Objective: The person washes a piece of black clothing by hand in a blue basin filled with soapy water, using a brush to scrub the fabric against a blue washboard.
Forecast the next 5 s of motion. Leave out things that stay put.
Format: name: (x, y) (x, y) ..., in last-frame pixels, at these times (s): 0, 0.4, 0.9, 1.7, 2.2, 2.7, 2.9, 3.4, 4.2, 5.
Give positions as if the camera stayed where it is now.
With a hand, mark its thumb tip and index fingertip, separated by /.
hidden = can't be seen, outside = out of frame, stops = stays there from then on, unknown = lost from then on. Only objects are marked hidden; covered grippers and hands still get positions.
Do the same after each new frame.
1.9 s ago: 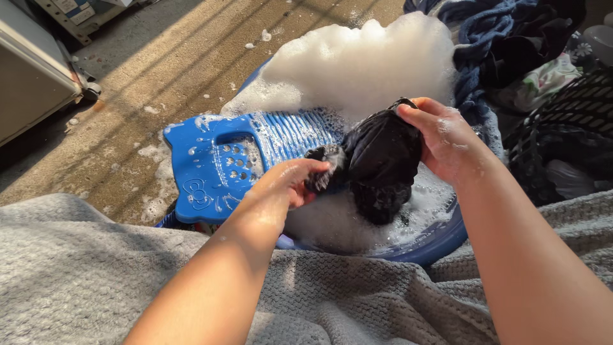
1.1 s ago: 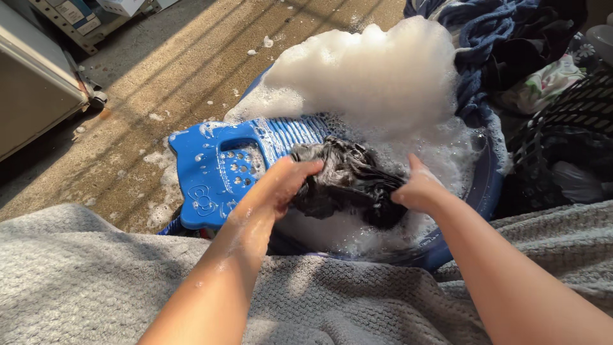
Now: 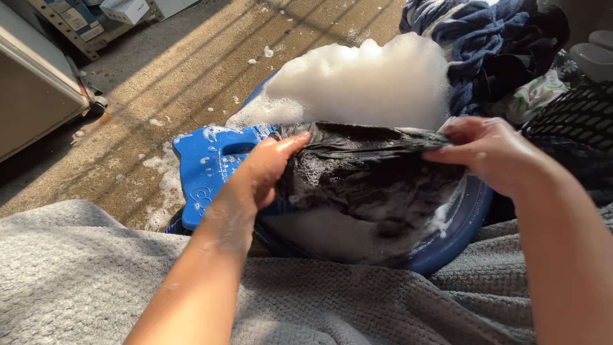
black garment: (369, 172) (350, 174) (321, 162) (352, 199) (343, 207) (356, 206) (349, 190) (327, 160) (297, 155) (294, 154)
left hand: (300, 134)/(300, 146) (287, 119)/(312, 127) (218, 81)/(241, 97) (336, 210)/(332, 208) (342, 197)/(335, 193) (317, 165)/(319, 174) (246, 113)/(246, 110) (225, 99)/(238, 104) (214, 117)/(180, 113) (208, 122)/(184, 143)
right hand: (433, 154)/(433, 140) (427, 125)/(428, 103) (429, 126)/(419, 133) (379, 223)/(384, 218) (365, 238)/(370, 239) (403, 167)/(396, 173) (448, 142)/(438, 149) (404, 97)/(402, 96) (405, 193)/(416, 188) (397, 199)/(392, 206)

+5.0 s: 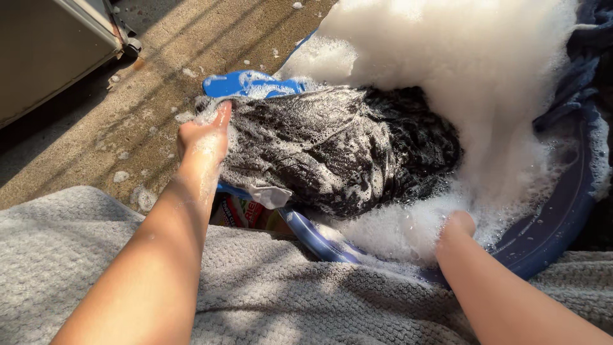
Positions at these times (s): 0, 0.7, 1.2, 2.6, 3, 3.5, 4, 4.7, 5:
black garment: (330, 149) (327, 153) (304, 146) (365, 136) (319, 147) (322, 155) (327, 158) (326, 172) (326, 156)
gray scrub brush: hidden (431, 207) (335, 112) (262, 100) (380, 108) (434, 146) (455, 147) (324, 111) (429, 125)
left hand: (231, 106)/(203, 128) (227, 112)/(201, 122) (226, 107)/(211, 122) (222, 104)/(222, 111) (239, 107)/(216, 122) (242, 112)/(219, 124) (236, 106)/(216, 125) (240, 115)/(214, 119) (239, 105)/(219, 122)
right hand: (448, 205)/(439, 212) (435, 195)/(437, 186) (314, 138)/(327, 102) (287, 134)/(281, 89) (359, 122)/(379, 81) (410, 150)/(444, 118) (428, 155)/(451, 113) (322, 147)/(322, 120) (416, 136)/(442, 102)

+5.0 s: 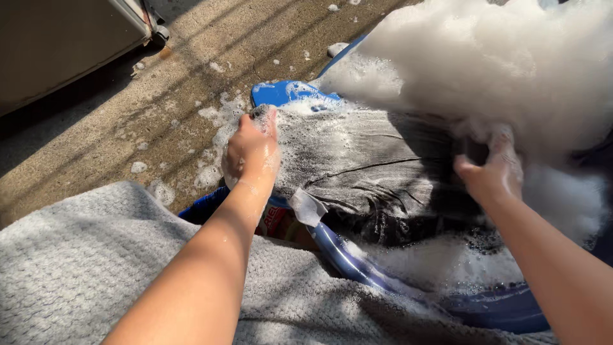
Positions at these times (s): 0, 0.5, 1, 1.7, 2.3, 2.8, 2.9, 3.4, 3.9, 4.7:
black garment: (359, 171) (354, 159) (373, 171) (418, 205) (440, 189) (402, 180) (401, 185) (399, 189) (354, 184) (351, 177)
gray scrub brush: (474, 149) (416, 121) (505, 181) outside outside (290, 127) (304, 136) (331, 138) (387, 143) (439, 173)
left hand: (275, 111)/(250, 126) (271, 108)/(248, 123) (290, 152)/(237, 124) (279, 79)/(297, 101) (283, 90)/(294, 116) (275, 118)/(243, 113) (275, 115)/(245, 121) (258, 119)/(233, 132) (261, 122)/(244, 142) (256, 117)/(242, 141)
right hand: (459, 158)/(490, 127) (411, 148)/(416, 106) (493, 182)/(500, 186) outside outside (307, 158)/(324, 88) (326, 168)/(327, 111) (344, 179)/(364, 125) (383, 176)/(395, 136) (426, 201)/(455, 147)

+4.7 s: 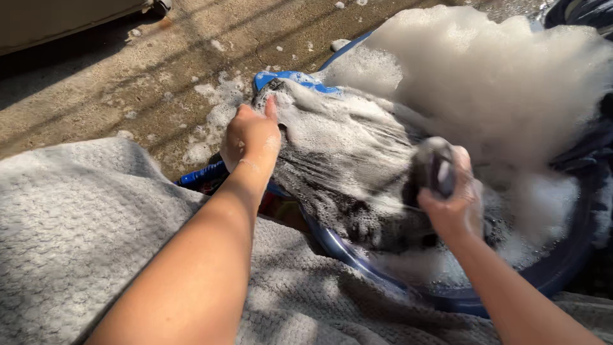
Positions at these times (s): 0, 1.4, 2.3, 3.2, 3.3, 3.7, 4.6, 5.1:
black garment: (354, 168) (405, 163) (346, 173) (399, 180) (409, 186) (437, 211) (399, 186) (354, 171)
gray scrub brush: (437, 171) (315, 129) (451, 159) (520, 210) (514, 211) (608, 187) (456, 151) (478, 173)
left hand: (272, 100)/(254, 122) (278, 94)/(264, 122) (250, 108)/(253, 130) (317, 141)/(292, 134) (334, 150)/(320, 140) (355, 56)/(359, 83) (363, 150)/(356, 162) (272, 102)/(250, 99)
right hand: (422, 196)/(455, 148) (331, 164)/(351, 109) (420, 158)/(457, 125) (499, 220)/(523, 232) (502, 214)/(502, 222) outside/(598, 185) (452, 176)/(458, 158) (440, 174)/(504, 145)

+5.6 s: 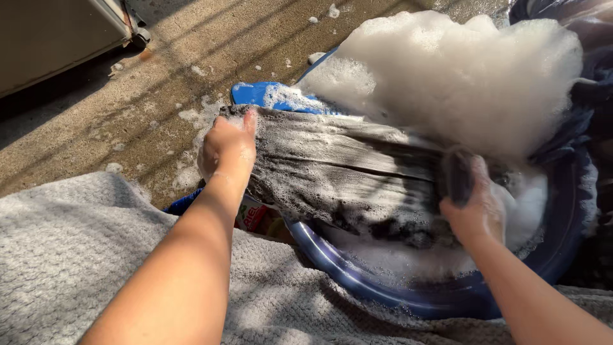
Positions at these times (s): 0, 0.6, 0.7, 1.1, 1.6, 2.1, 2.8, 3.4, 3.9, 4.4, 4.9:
black garment: (345, 172) (342, 174) (342, 175) (333, 169) (326, 179) (389, 176) (371, 172) (394, 186) (324, 180) (314, 167) (310, 162)
gray scrub brush: (458, 177) (467, 177) (466, 175) (421, 163) (330, 134) (304, 163) (510, 186) (574, 175) (298, 111) (334, 100) (361, 99)
left hand: (255, 111)/(231, 131) (254, 112)/(230, 131) (252, 111)/(228, 130) (254, 111)/(229, 129) (256, 111)/(234, 127) (255, 118)/(234, 129) (433, 182)/(429, 177) (413, 118)/(404, 117) (249, 103)/(241, 106) (261, 115)/(224, 115) (248, 111)/(225, 111)
right hand: (441, 200)/(473, 152) (438, 189)/(483, 146) (429, 182)/(477, 151) (407, 189)/(441, 139) (342, 166)/(353, 114) (331, 191)/(344, 137) (492, 199)/(550, 173) (542, 178)/outside (306, 149)/(324, 82) (323, 145)/(355, 86) (335, 125)/(375, 71)

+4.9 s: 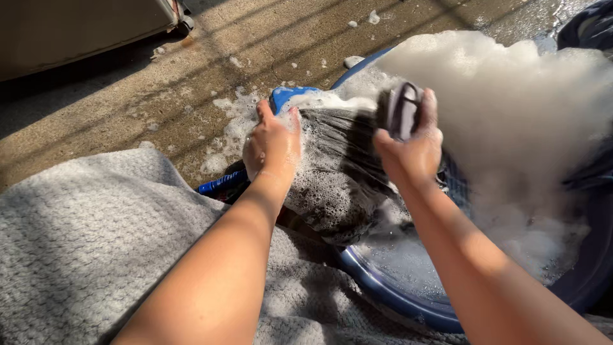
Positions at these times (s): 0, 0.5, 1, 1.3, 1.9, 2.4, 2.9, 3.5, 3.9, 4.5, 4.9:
black garment: (340, 168) (348, 167) (354, 169) (353, 170) (351, 168) (347, 173) (349, 175) (351, 171) (357, 188) (380, 186) (360, 178)
gray scrub brush: (402, 113) (427, 128) (463, 176) (387, 130) (435, 150) (408, 153) (371, 132) (420, 167) (340, 134) (532, 225) (541, 230)
left hand: (288, 112)/(264, 110) (291, 114)/(264, 105) (295, 110)/(265, 104) (297, 110)/(265, 105) (298, 113)/(264, 107) (297, 115)/(261, 108) (296, 115)/(259, 104) (291, 115)/(264, 107) (298, 111)/(266, 104) (406, 179)/(412, 165) (443, 219)/(448, 207)
right hand: (373, 136)/(420, 88) (398, 147)/(441, 108) (430, 188)/(481, 152) (393, 165)/(417, 116) (420, 170)/(456, 128) (397, 176)/(412, 138) (377, 164)/(403, 118) (403, 186)/(429, 144) (359, 164)/(385, 113) (510, 232)/(515, 235) (528, 254)/(508, 235)

